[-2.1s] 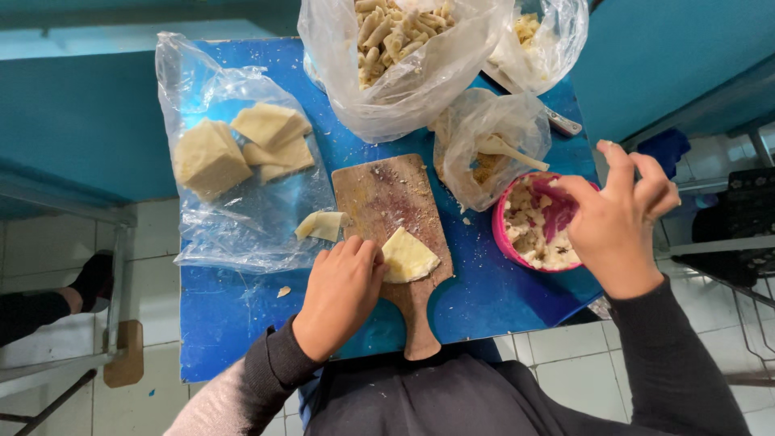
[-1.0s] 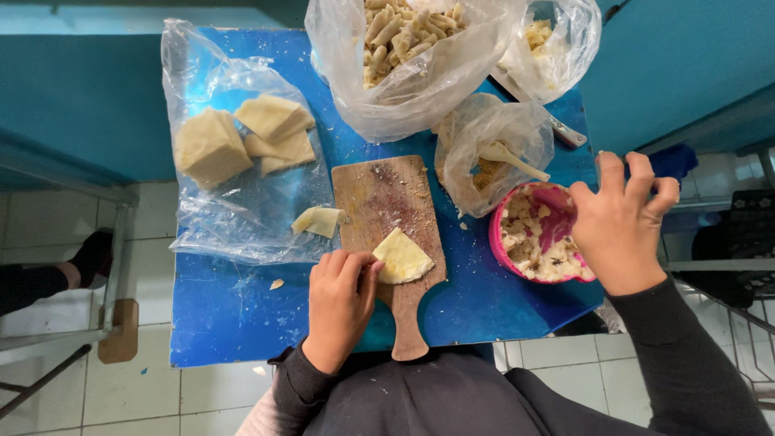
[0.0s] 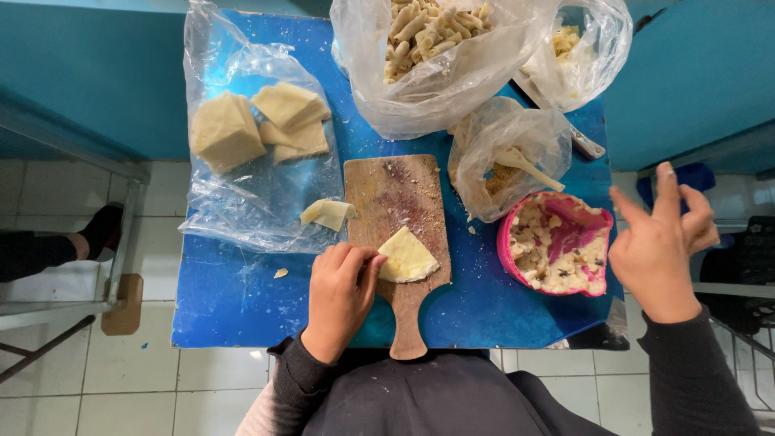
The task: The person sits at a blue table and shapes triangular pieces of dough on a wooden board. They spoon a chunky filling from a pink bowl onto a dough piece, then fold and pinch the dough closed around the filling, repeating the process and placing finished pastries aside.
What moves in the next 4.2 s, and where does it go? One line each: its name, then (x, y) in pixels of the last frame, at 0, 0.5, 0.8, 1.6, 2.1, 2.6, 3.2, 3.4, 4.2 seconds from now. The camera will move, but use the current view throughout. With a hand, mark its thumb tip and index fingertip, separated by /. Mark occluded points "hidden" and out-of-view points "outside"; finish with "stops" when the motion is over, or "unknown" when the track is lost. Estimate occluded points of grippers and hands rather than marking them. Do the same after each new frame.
left hand: (383, 258)/(375, 258) (390, 266)/(380, 249) (392, 268)/(384, 249) stops
right hand: (639, 239)/(616, 204) (466, 278)/(427, 240) (457, 270)/(422, 231) (455, 284)/(421, 269) (441, 275)/(435, 277) (460, 286)/(428, 252) (437, 265)/(426, 255) (412, 272)/(402, 262) (548, 202)/(548, 184)

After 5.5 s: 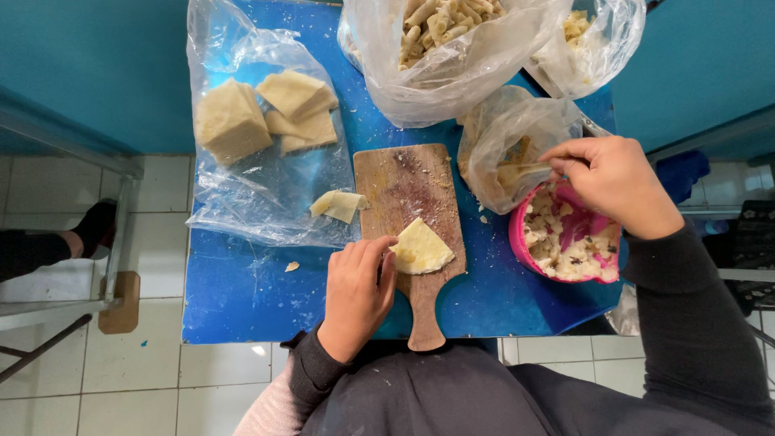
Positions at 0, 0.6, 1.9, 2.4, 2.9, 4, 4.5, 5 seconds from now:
white plastic spoon: (533, 166) (552, 179) (561, 170) (544, 196) (527, 189) stops
triangular dough wrapper: (420, 248) (421, 249) (425, 247) (426, 247) (426, 245) (419, 233) (417, 230) (421, 242)
left hand: (392, 258)/(393, 240) (392, 259)/(393, 241) (396, 270)/(410, 245) (409, 264)/(416, 245) (409, 272)/(418, 254) (402, 264)/(416, 250) (415, 252)/(409, 246) (408, 268)/(415, 261)
right hand: (562, 162)/(548, 156) (601, 175)/(585, 172) (610, 204)/(589, 184) (517, 217)/(517, 186) (456, 257)/(451, 246) (439, 262)/(426, 245) (426, 255)/(428, 247) (438, 269)/(430, 254)

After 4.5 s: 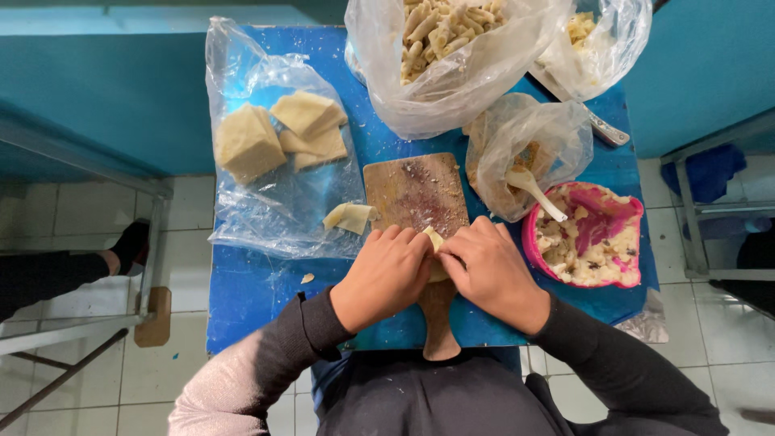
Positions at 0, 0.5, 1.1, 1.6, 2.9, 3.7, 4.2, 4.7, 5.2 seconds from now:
triangular dough wrapper: (432, 239) (436, 250) (435, 253) (434, 253) (431, 236) (448, 215) hidden hidden hidden
left hand: (430, 260)/(425, 255) (424, 277)/(431, 269) (422, 275)/(428, 269) (413, 276)/(426, 262) (428, 253)/(428, 225) (425, 233)/(428, 213) (421, 232)/(423, 208) (420, 238)/(419, 220) (418, 238)/(418, 223)
right hand: (442, 263)/(444, 256) (455, 277)/(446, 262) (450, 271)/(444, 263) (443, 263)/(442, 256) (463, 250)/(438, 223) (460, 221)/(460, 212) (504, 65)/outside (627, 217)/(599, 200) (622, 241)/(597, 233)

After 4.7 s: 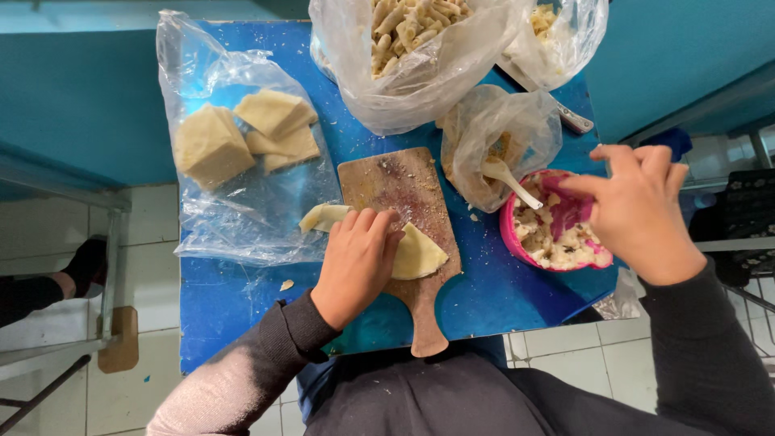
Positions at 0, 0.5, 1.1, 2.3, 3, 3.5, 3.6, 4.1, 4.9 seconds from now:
left hand: (398, 236)/(396, 218) (396, 236)/(395, 220) (397, 237)/(396, 221) (400, 264)/(388, 260) (402, 265)/(390, 261) (402, 266)/(390, 262) (401, 265)/(387, 261) (397, 271)/(380, 263) (392, 269)/(383, 260)
right hand: (593, 201)/(566, 187) (590, 225)/(566, 218) (590, 201)/(574, 200) (461, 268)/(415, 243) (474, 274)/(425, 251) (471, 255)/(423, 225) (461, 262)/(407, 238) (472, 258)/(424, 225) (453, 293)/(409, 273)

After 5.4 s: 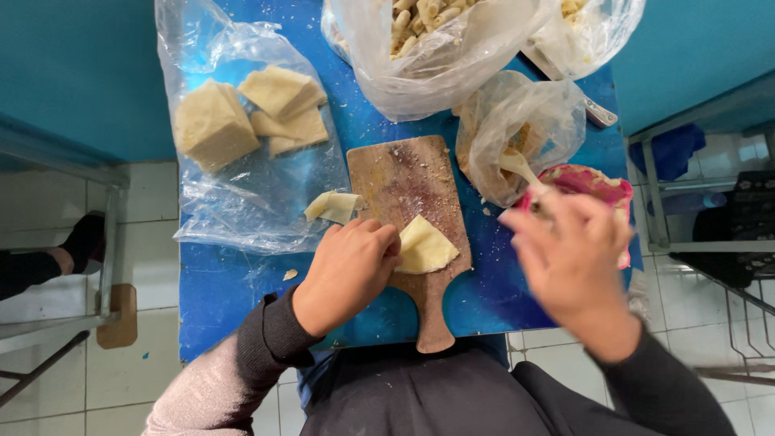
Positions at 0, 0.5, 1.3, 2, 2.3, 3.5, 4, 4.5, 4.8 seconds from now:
white plastic spoon: (528, 177) (527, 160) (547, 160) (447, 251) (445, 251) (539, 151) stops
left hand: (396, 262)/(389, 254) (400, 250)/(397, 243) (402, 255)/(398, 241) (402, 257)/(397, 234) (406, 256)/(399, 232) (412, 261)/(421, 254) (413, 259)/(420, 250) (413, 262)/(420, 247) (410, 266)/(424, 249)
right hand: (520, 249)/(505, 222) (548, 171)/(550, 170) (595, 153)/(587, 152) (500, 276)/(478, 257) (503, 286)/(479, 266) (465, 265)/(449, 250) (453, 266)/(439, 245) (443, 262)/(439, 244) (444, 264)/(442, 244)

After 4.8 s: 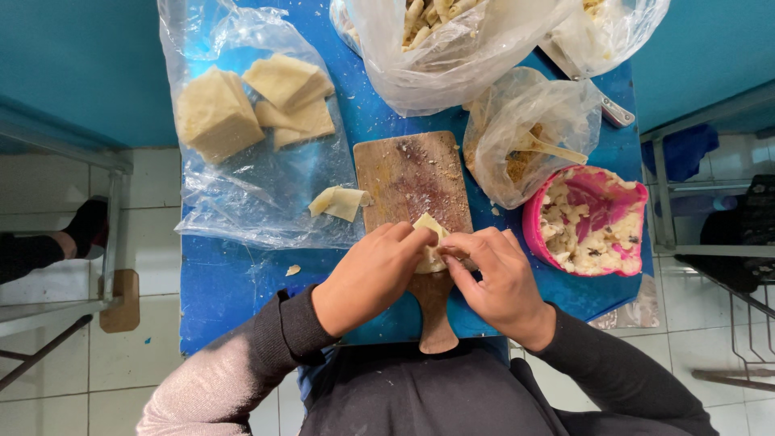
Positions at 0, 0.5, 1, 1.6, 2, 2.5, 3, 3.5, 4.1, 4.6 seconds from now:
triangular dough wrapper: (431, 233) (433, 236) (428, 232) (430, 230) (427, 229) (425, 227) (425, 223) (426, 218) (432, 203) (423, 198)
left hand: (414, 262)/(429, 245) (408, 267)/(425, 256) (425, 273)/(421, 256) (412, 251)/(421, 245) (413, 253)/(418, 245) (406, 258)/(416, 245) (408, 247)/(415, 233) (404, 239)/(418, 221) (415, 221)/(421, 185) (410, 200)/(407, 183)
right hand: (448, 260)/(446, 240) (457, 263)/(451, 243) (444, 250)/(441, 245) (442, 249)/(443, 241) (438, 249)/(433, 242) (440, 249)/(437, 241) (438, 236)/(431, 227) (441, 236)/(427, 216) (446, 207)/(442, 182) (438, 234)/(442, 205)

